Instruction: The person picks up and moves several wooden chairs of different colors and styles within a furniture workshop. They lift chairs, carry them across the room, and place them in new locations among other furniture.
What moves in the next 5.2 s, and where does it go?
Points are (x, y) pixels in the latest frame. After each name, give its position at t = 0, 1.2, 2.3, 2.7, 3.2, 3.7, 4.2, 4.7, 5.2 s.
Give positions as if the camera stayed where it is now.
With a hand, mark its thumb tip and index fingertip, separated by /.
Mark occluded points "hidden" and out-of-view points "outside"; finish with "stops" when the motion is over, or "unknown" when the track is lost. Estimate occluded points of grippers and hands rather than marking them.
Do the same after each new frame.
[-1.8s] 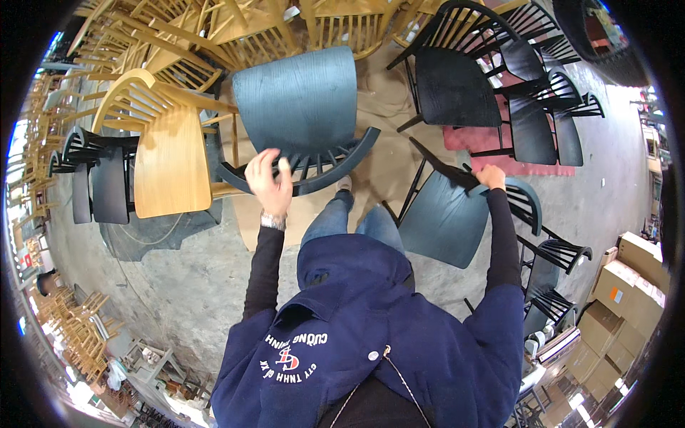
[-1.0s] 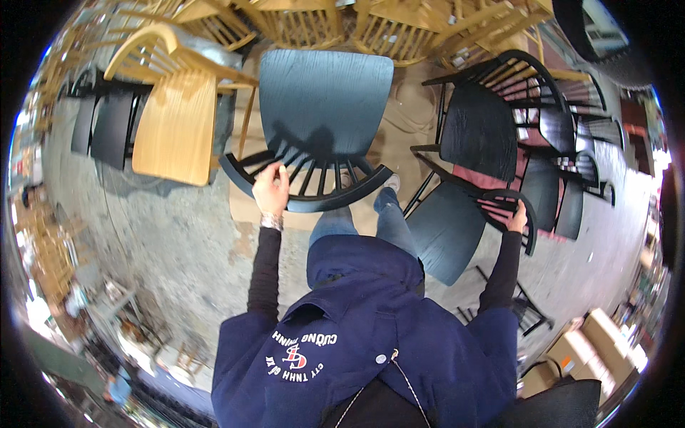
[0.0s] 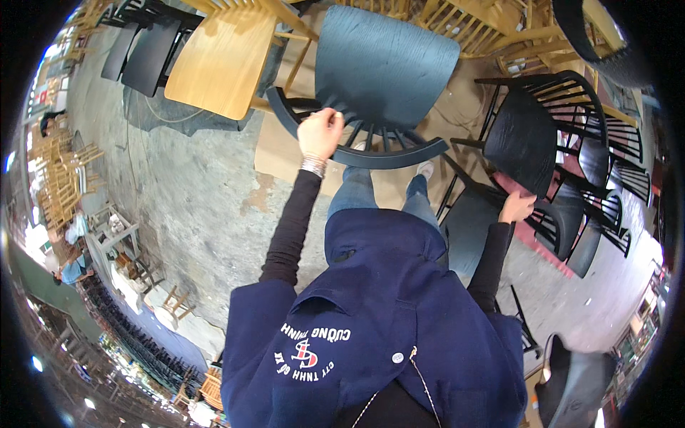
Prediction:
left hand: (338, 115)/(335, 118) (316, 95)/(299, 92) (311, 94)/(294, 93) (311, 90)/(294, 90) (312, 90)/(296, 90) (312, 88)/(298, 89) (314, 83)/(300, 84) (316, 66)/(299, 65) (309, 102)/(290, 97)
right hand: (515, 192)/(532, 195) (410, 77)/(400, 65) (411, 69)/(401, 57) (411, 68)/(400, 58) (414, 68)/(403, 57) (413, 67)/(402, 57) (418, 65)/(409, 53) (505, 62)/(493, 56) (441, 102)/(441, 98)

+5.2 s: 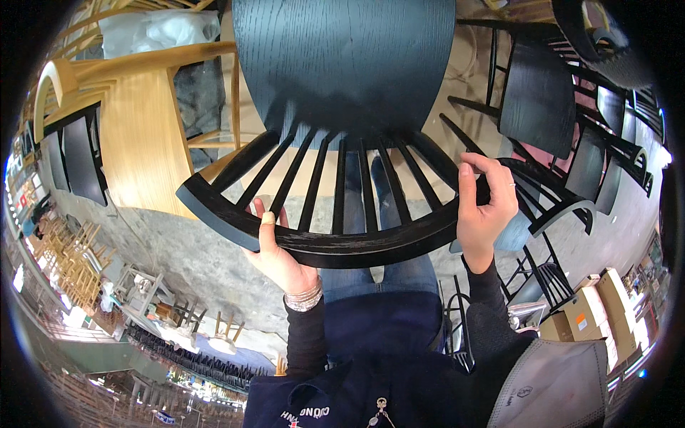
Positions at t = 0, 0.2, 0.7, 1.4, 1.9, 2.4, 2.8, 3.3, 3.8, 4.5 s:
black spindle-back bar stool: (342, 107) (342, 121) (334, 150) (335, 232) (342, 228) (342, 245) (337, 350) (343, 317) (351, 331) (356, 346)
left hand: (267, 216)/(240, 208) (272, 224)/(245, 215) (276, 236)/(243, 237) (269, 267)/(258, 262) (244, 223)/(257, 214) (275, 203)/(289, 211) (260, 351)/(279, 340) (293, 353)/(291, 344) (304, 379)/(299, 372) (311, 378)/(309, 377)
right hand: (469, 166)/(469, 159) (462, 177)/(463, 171) (452, 194)/(455, 190) (426, 262)/(430, 258) (442, 223)/(435, 211) (404, 215)/(403, 219) (410, 352)/(413, 339) (403, 347)/(405, 345) (397, 374)/(404, 371) (405, 369)/(413, 367)

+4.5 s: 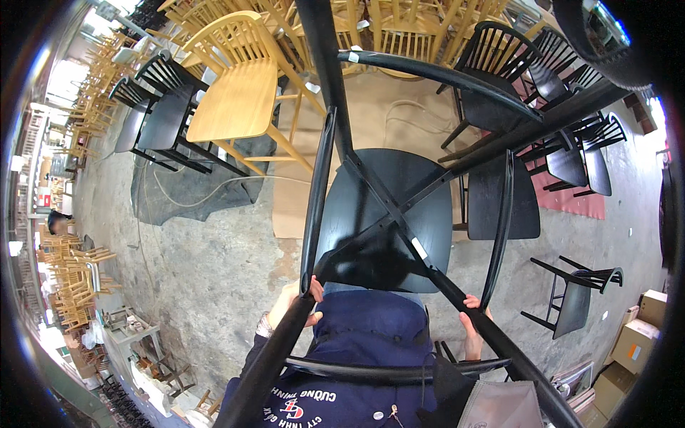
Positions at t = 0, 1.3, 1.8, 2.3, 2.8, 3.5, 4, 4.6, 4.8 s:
black spindle-back bar stool: (387, 217) (399, 227) (378, 222) (369, 224) (366, 217) (357, 215) (352, 220) (361, 220) (362, 219)
left hand: (321, 315)/(319, 300) (314, 303)/(311, 293) (314, 303)/(308, 294) (317, 302)/(311, 292) (316, 305)/(309, 294) (311, 312)/(303, 297) (267, 216)/(263, 204) (296, 152)/(293, 145) (290, 152)/(291, 146)
right hand: (461, 315)/(470, 306) (469, 117)/(482, 108) (452, 137)/(474, 128) (465, 132)/(480, 115) (436, 135)/(463, 131) (425, 143)/(460, 152) (401, 145)/(441, 150) (409, 144)/(444, 151) (408, 143)/(445, 152)

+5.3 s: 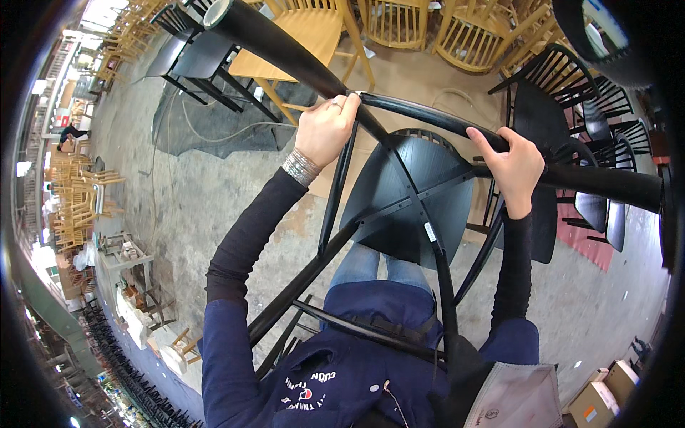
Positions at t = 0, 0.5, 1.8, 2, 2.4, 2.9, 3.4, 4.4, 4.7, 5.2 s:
black spindle-back bar stool: (409, 198) (410, 199) (406, 201) (405, 203) (408, 201) (420, 187) (429, 199) (411, 228) (400, 230) (409, 218)
left hand: (352, 107)/(355, 102) (356, 108)/(352, 96) (247, 289)/(230, 271) (339, 269)/(316, 237) (354, 233)/(349, 220) (372, 218)/(359, 197) (340, 217)/(338, 219) (340, 244)/(337, 252) (323, 247)/(322, 255) (338, 233)/(335, 238)
right hand: (473, 131)/(506, 155) (469, 128)/(502, 150) (481, 124)/(509, 133) (479, 122)/(508, 129) (504, 124)/(519, 117) (441, 243)/(448, 261) (419, 207)/(439, 207) (422, 133)/(434, 146) (415, 144)/(427, 154) (376, 202)/(395, 203)

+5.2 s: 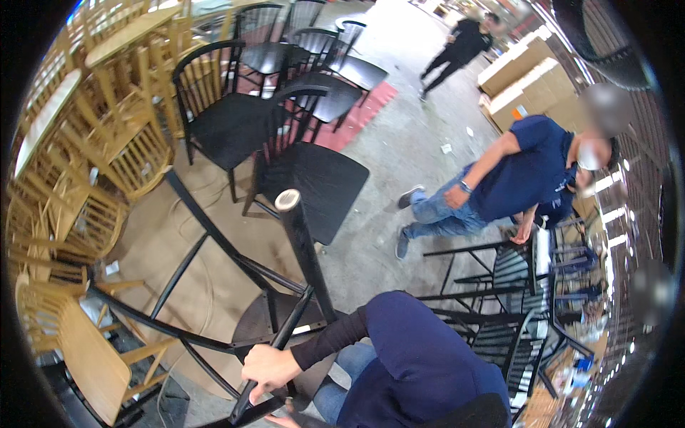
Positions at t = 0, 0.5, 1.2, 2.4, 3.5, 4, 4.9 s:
black spindle-back bar stool: (278, 337) (280, 346) (276, 353) (228, 350) (251, 295) (248, 286) (230, 281)
left hand: (281, 393)/(286, 394) (279, 386)/(272, 386) (270, 374)/(271, 378) (76, 343)/(87, 333) (184, 313)/(183, 311) (197, 315)/(195, 314) (192, 309)/(193, 308)
right hand: (255, 400)/(259, 376) (253, 365)/(262, 324) (301, 302)/(304, 298) (213, 187)/(213, 213) (260, 226)/(259, 222) (253, 227)/(259, 215) (231, 245)/(235, 235)

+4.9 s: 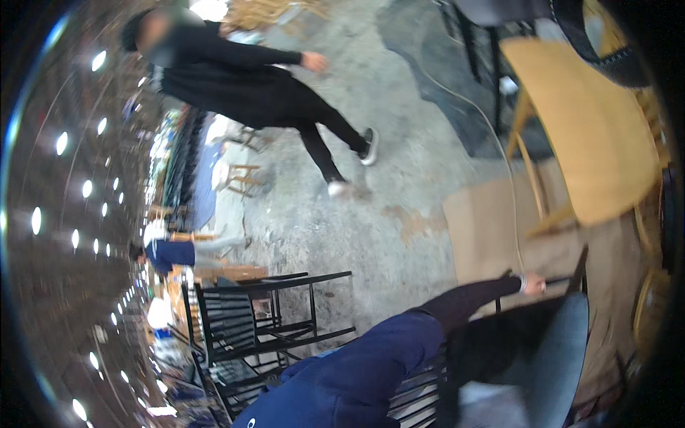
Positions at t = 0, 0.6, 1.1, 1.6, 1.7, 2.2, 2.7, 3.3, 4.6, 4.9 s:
black spindle-back bar stool: (519, 358) (507, 363) (508, 373) (517, 361) (533, 350) (620, 336) (615, 307) (622, 268) stops
light wood spindle-back bar stool: (583, 134) (583, 134) (583, 134) (583, 134) (583, 134) (583, 134) (583, 134) (598, 142) (448, 130) (416, 173)
left hand: (541, 292)/(540, 290) (550, 283)/(554, 277) (558, 276)/(557, 276) (512, 258)/(521, 255) (471, 229)/(485, 230) (335, 308)/(333, 316) (350, 191)/(353, 203) (353, 142)/(351, 146) (332, 128)/(328, 131) (325, 135)/(325, 136)
right hand: (525, 418)/(526, 420) outside outside outside outside (568, 372)/(590, 367) (575, 309)/(604, 320) unknown

